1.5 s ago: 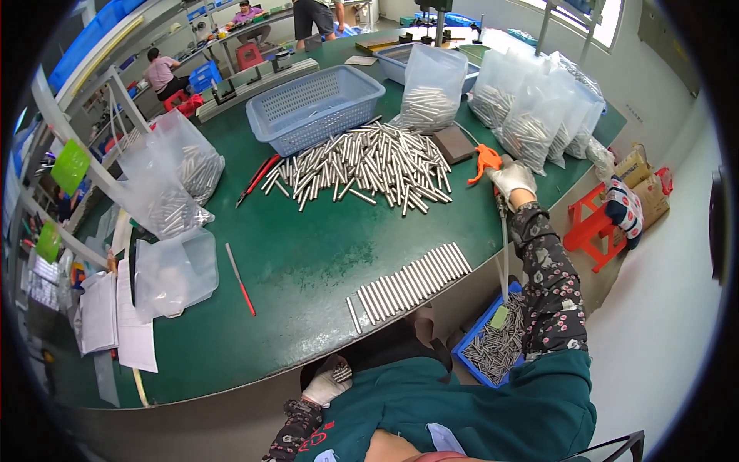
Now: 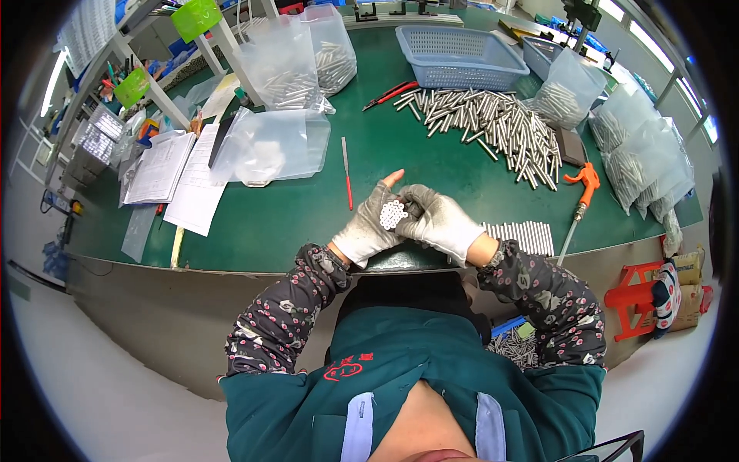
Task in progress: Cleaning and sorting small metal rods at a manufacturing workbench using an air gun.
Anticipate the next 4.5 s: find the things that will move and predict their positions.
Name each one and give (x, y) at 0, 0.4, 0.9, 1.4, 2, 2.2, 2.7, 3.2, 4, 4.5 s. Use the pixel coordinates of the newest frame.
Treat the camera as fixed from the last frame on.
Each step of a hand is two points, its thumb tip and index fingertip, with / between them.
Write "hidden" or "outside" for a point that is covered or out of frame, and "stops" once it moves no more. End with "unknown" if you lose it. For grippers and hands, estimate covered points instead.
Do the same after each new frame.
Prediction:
bundle of metal rods: (394, 215) (395, 214) (393, 209) (393, 210) (393, 212) (394, 209) (388, 222) (384, 229) (395, 211) (399, 209)
brown sanding block: (570, 147) (570, 147) (570, 147) (570, 147) (570, 147) (570, 147) (570, 147) (561, 140) (428, 191) (439, 177)
left hand: (414, 240)/(398, 172) (414, 239)/(399, 170) (411, 238)/(389, 163) (409, 235)/(393, 163) (405, 234)/(392, 164) (404, 233)/(394, 161) (400, 243)/(396, 174) (397, 247)/(390, 180) (412, 234)/(405, 165) (411, 231)/(403, 164)
right hand: (395, 226)/(395, 201) (396, 227)/(398, 200) (396, 223)/(396, 197) (404, 230)/(395, 201) (408, 222)/(398, 203) (406, 214)/(401, 199) (503, 145)/(500, 129) (556, 148)/(569, 144) (444, 219)/(428, 175) (445, 202)/(441, 171)

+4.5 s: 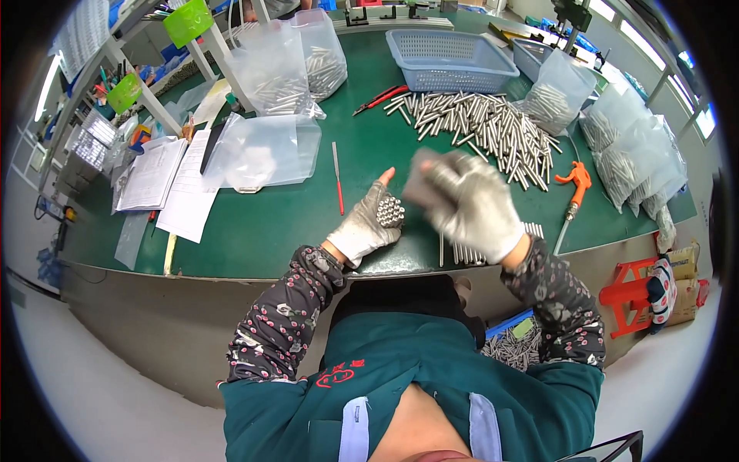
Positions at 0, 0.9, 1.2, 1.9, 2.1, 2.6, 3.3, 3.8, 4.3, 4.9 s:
bundle of metal rods: (390, 213) (378, 221) (391, 211) (419, 188) (423, 192) (416, 180) (392, 213) (393, 205) (394, 197) (363, 204)
brown sanding block: (430, 180) (451, 182) stops
single metal rod: hidden hidden hidden hidden hidden (407, 236) (376, 207) hidden hidden hidden
left hand: (403, 235)/(393, 168) (405, 239)/(385, 176) (391, 248)/(375, 188) (398, 325)/(421, 291) (384, 254)/(366, 191) (400, 244)/(394, 228) (380, 219)/(373, 206) (383, 232)/(387, 222) (415, 255)/(370, 164) (384, 200)/(365, 184)
right hand: (436, 205)/(431, 174) (362, 242)/(373, 196) (360, 235)/(361, 219) (410, 152)/(413, 156) (426, 156)/(419, 167) (424, 147)/(415, 157) (389, 201)/(401, 200) (382, 223)/(389, 208) (405, 172)/(397, 180) (391, 194)/(370, 187)

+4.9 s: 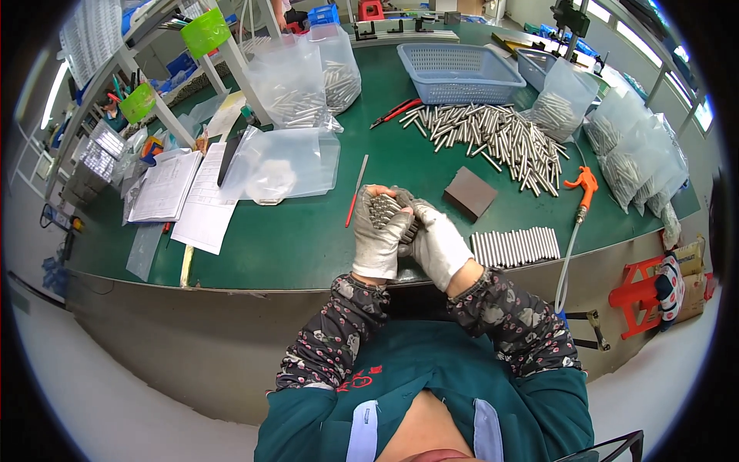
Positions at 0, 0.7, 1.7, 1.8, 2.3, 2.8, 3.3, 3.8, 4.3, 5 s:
bundle of metal rods: (388, 215) (405, 219) (400, 224) stops
left hand: (410, 210)/(391, 195) (421, 232)/(413, 205) (415, 240)/(409, 200) (415, 240)/(409, 202) (414, 239)/(407, 206) (409, 240)/(407, 215) (415, 244)/(402, 193) (417, 247)/(412, 203) (414, 244)/(409, 211) (406, 236)/(404, 215)
right hand: (414, 205)/(394, 198) (426, 213)/(421, 206) (412, 228)/(406, 212) (411, 227)/(405, 213) (412, 225)/(406, 210) (423, 227)/(414, 216) (407, 230)/(404, 212) (403, 229)/(402, 205) (404, 229)/(402, 206) (455, 208)/(464, 175)

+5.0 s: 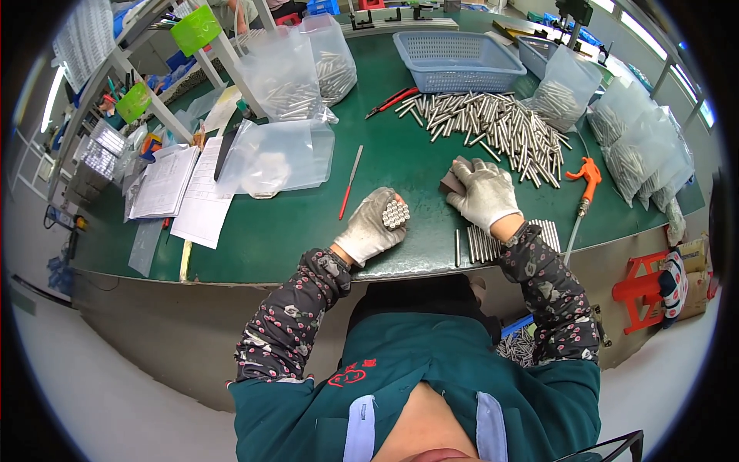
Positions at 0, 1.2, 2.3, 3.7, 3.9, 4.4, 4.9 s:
bundle of metal rods: (395, 215) (386, 215) (333, 192) (357, 202) stops
brown sanding block: (460, 179) (405, 203) (468, 174) stops
red-handled file: (351, 182) (351, 182) (375, 184) (395, 190) (410, 166) (413, 166) (388, 194)
left hand: (401, 228)/(397, 206) (406, 228)/(398, 208) (346, 206)/(337, 184) (366, 211)/(359, 192) stops
right hand: (450, 199)/(459, 165) (397, 220)/(401, 207) (388, 202)/(389, 196) (397, 184)/(403, 185) (408, 166)/(419, 165) (411, 164)/(416, 163) (391, 191)/(397, 187)

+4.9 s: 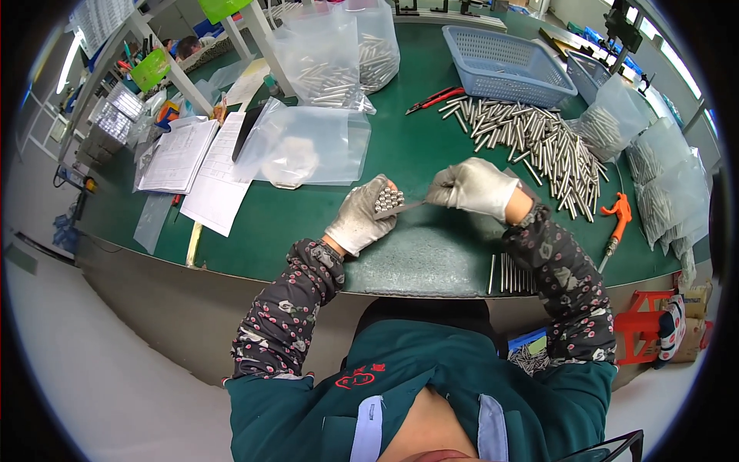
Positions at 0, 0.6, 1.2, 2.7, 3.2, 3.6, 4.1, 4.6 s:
red-handled file: (426, 202) (463, 173) (438, 204) (443, 216) (443, 216) (443, 216) (443, 216) hidden
right hand: (431, 200)/(436, 195) (459, 171)/(473, 169) (444, 203)/(446, 195) (554, 73)/(559, 70) (484, 95)/(478, 93) (416, 199)/(410, 187) (399, 202)/(400, 199) (397, 201)/(396, 199)

